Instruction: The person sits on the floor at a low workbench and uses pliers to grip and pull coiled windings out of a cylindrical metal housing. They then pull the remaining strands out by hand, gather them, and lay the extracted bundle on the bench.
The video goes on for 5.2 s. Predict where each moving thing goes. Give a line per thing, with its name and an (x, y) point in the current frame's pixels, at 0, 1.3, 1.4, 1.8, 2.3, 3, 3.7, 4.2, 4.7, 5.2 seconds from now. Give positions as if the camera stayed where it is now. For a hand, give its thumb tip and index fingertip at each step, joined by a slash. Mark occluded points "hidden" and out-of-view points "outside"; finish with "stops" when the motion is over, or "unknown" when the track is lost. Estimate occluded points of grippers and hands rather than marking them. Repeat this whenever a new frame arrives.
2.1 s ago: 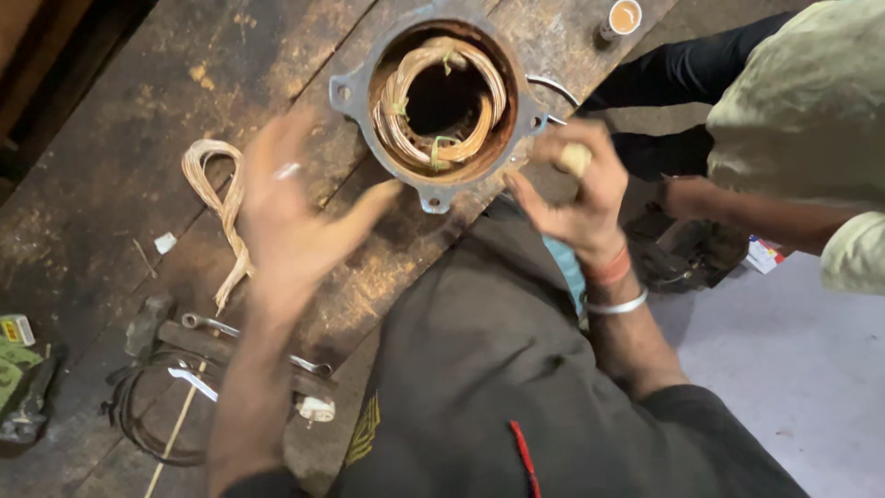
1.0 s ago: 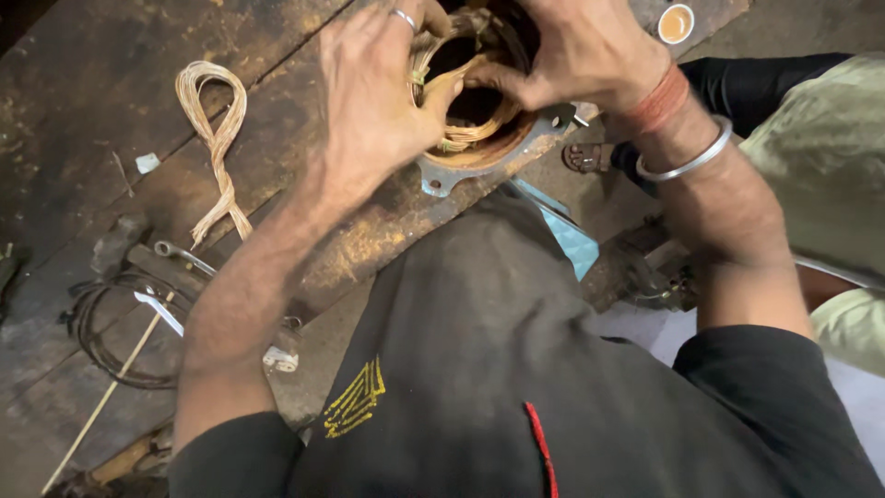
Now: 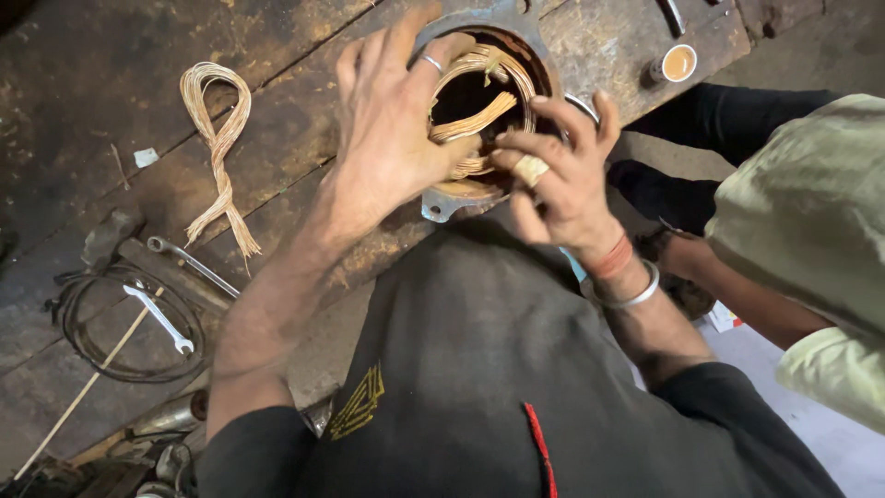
small paper cup of tea: (675, 64) (675, 64) (675, 64) (675, 64) (675, 64) (660, 67) (697, 76) (813, 140) outside hidden
left hand: (474, 147)/(465, 45) (452, 102)/(482, 58) (459, 105)/(482, 89) (454, 119)/(456, 93) (504, 140)/(468, 115) (465, 144)/(461, 124) (460, 148)/(453, 125) (500, 112)/(461, 108) stops
right hand: (519, 190)/(504, 158) (473, 111)/(457, 68) (481, 120)/(459, 89) (466, 111)/(467, 84) (620, 130)/(636, 132) (633, 75)/(675, 68) (665, 86)/(711, 79) (749, 142)/(801, 134) (874, 345)/outside (730, 156)/(751, 162)

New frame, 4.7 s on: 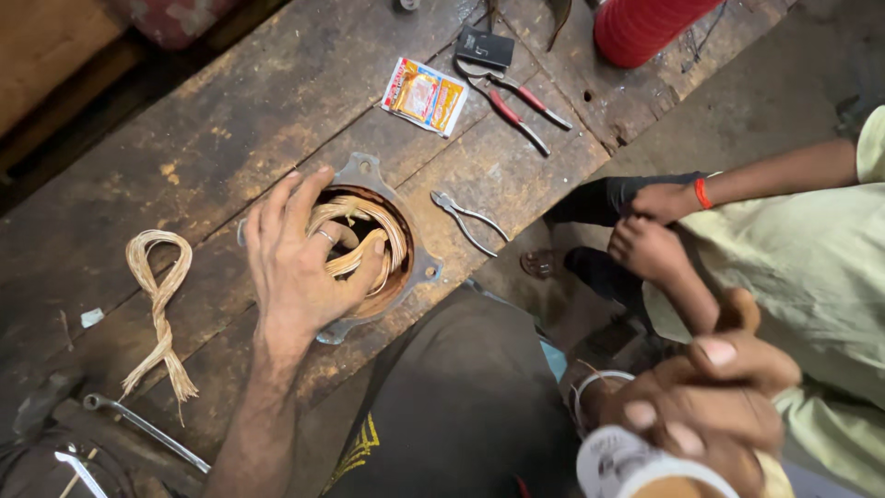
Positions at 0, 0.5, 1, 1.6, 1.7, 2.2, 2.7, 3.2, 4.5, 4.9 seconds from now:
small paper cup of tea: (650, 474) hidden hidden hidden hidden (612, 318) (563, 208) (540, 184) stops
tied copper winding coil: (354, 249) (356, 248) (357, 249) (357, 249) (357, 249) (358, 249) (361, 248) (363, 246) (324, 262) (320, 272)
left hand: (374, 243)/(345, 247) (374, 242)/(346, 246) (373, 243)/(347, 248) (373, 243)/(344, 243) (374, 244)/(345, 245) (350, 278)/(343, 264) (349, 272)/(339, 258) (347, 276)/(342, 260) (347, 275)/(337, 262) (341, 260)/(341, 252)
right hand: (627, 424)/(660, 426) (605, 247)/(625, 250) (621, 277)/(634, 261) (687, 261)/(659, 265) (656, 442)/(658, 411) (573, 292)/(648, 270) (543, 219)/(576, 211) (523, 196)/(550, 188) (383, 276)/(365, 260) (381, 270)/(366, 258)

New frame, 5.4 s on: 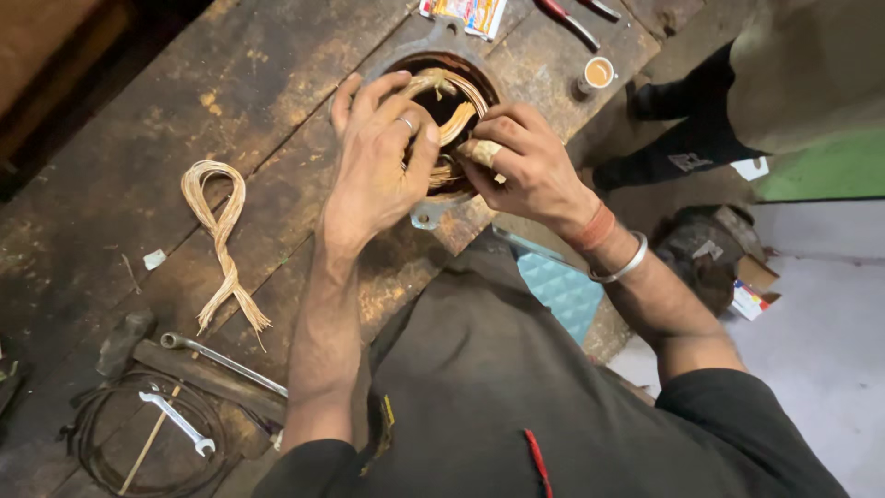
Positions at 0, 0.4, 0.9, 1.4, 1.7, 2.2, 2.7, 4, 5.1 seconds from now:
tied copper winding coil: (442, 129) (448, 120) (445, 123) (457, 116) (441, 114) (448, 80) (495, 85) (433, 126) (417, 126)
left hand: (432, 132)/(427, 128) (448, 147)/(433, 130) (447, 145)/(439, 126) (432, 133)/(430, 129) (427, 136)/(426, 128) (438, 144)/(437, 118) (255, 149)/(293, 96) (454, 138)/(428, 113) (412, 113)/(403, 103)
right hand: (469, 161)/(465, 147) (473, 152)/(462, 136) (470, 170)/(457, 153) (466, 181)/(448, 152) (439, 190)/(447, 167) (467, 181)/(505, 166) outside (476, 165)/(478, 156) (609, 251)/(693, 219)

